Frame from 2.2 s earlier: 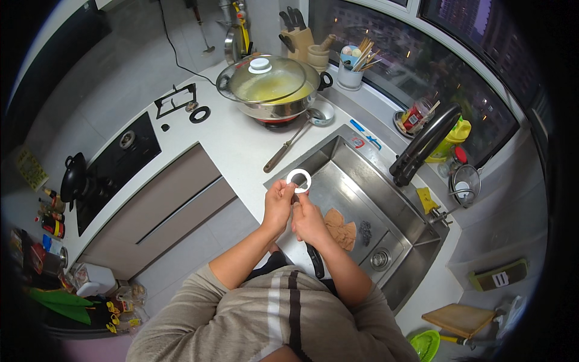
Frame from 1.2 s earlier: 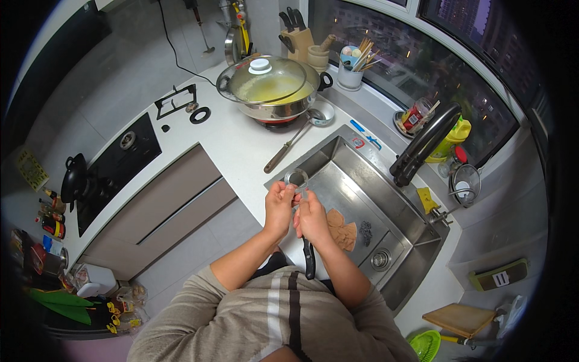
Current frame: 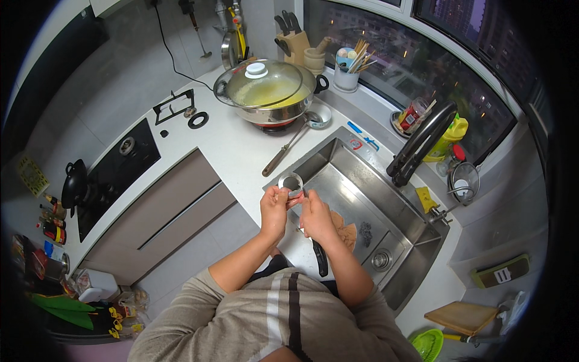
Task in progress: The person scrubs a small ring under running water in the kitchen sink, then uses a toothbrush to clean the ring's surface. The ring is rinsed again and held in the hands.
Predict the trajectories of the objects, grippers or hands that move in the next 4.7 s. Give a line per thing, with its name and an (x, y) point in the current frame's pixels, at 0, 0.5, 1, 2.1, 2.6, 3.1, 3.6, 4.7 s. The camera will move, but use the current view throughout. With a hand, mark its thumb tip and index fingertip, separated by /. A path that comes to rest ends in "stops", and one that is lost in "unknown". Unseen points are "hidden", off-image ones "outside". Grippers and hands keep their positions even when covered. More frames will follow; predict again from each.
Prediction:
right hand: (306, 198)/(305, 201) (304, 204)/(302, 207) (303, 206)/(298, 208) stops

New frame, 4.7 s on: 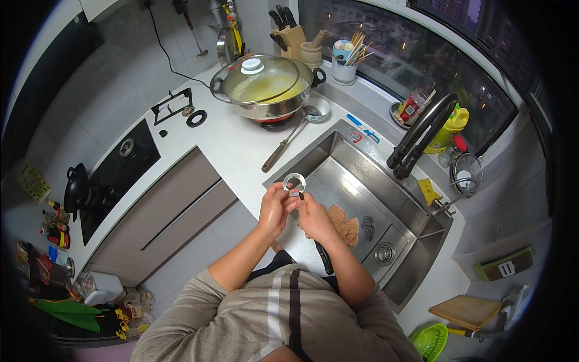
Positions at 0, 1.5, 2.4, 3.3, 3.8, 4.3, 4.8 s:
small metal ring: (294, 185) (288, 185) (291, 186) (297, 200) stops
black-handled knife: (322, 252) (314, 254) (311, 257) (362, 229) (364, 222) stops
left hand: (284, 188)/(289, 188) (281, 187)/(287, 187) (285, 189)/(289, 191) (291, 194)/(296, 194) stops
right hand: (300, 202)/(300, 204) (298, 203)/(295, 203) (295, 204)/(293, 203) (311, 202)/(317, 202) (317, 209)/(317, 206) stops

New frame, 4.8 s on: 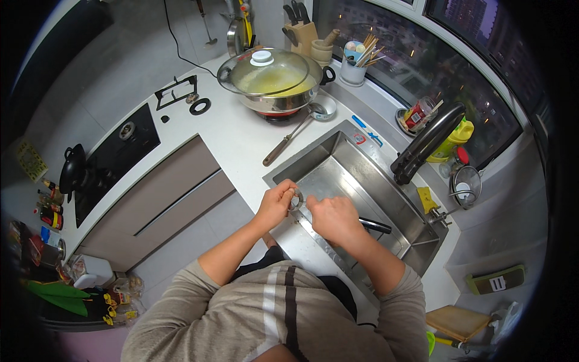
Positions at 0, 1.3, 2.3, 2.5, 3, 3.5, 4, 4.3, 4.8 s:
small metal ring: (296, 200) (283, 196) (298, 205) (298, 204) (298, 206) (297, 202) stops
black-handled knife: (367, 224) (359, 236) (364, 208) (363, 206) (363, 210) (364, 211) stops
left hand: (293, 189)/(298, 193) (275, 175)/(299, 181) (302, 191)/(308, 203) (301, 190)/(307, 201) (301, 190)/(307, 203) (293, 183)/(311, 202) (293, 183)/(306, 210) (293, 183)/(300, 213) (291, 182)/(300, 215)
right hand: (320, 210)/(320, 205) (318, 200)/(322, 199) (309, 212)/(313, 206) (310, 209)/(312, 204) (308, 212)/(311, 207) (306, 203)/(314, 203) (308, 201)/(316, 202) (311, 208)/(314, 209) (308, 204)/(314, 205)

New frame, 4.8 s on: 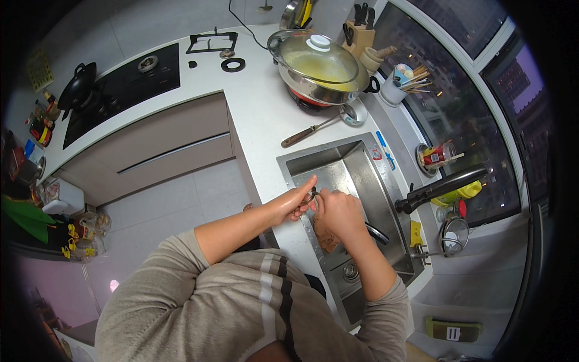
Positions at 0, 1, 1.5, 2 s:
black-handled knife: (370, 230) (366, 240) (362, 245) (366, 255)
left hand: (313, 174)/(309, 209) (310, 195)/(304, 195) (309, 194)/(302, 193) (314, 194)/(313, 195)
right hand: (322, 201)/(326, 204) (323, 198)/(329, 204) (316, 199)/(322, 205) (384, 202)/(381, 210)

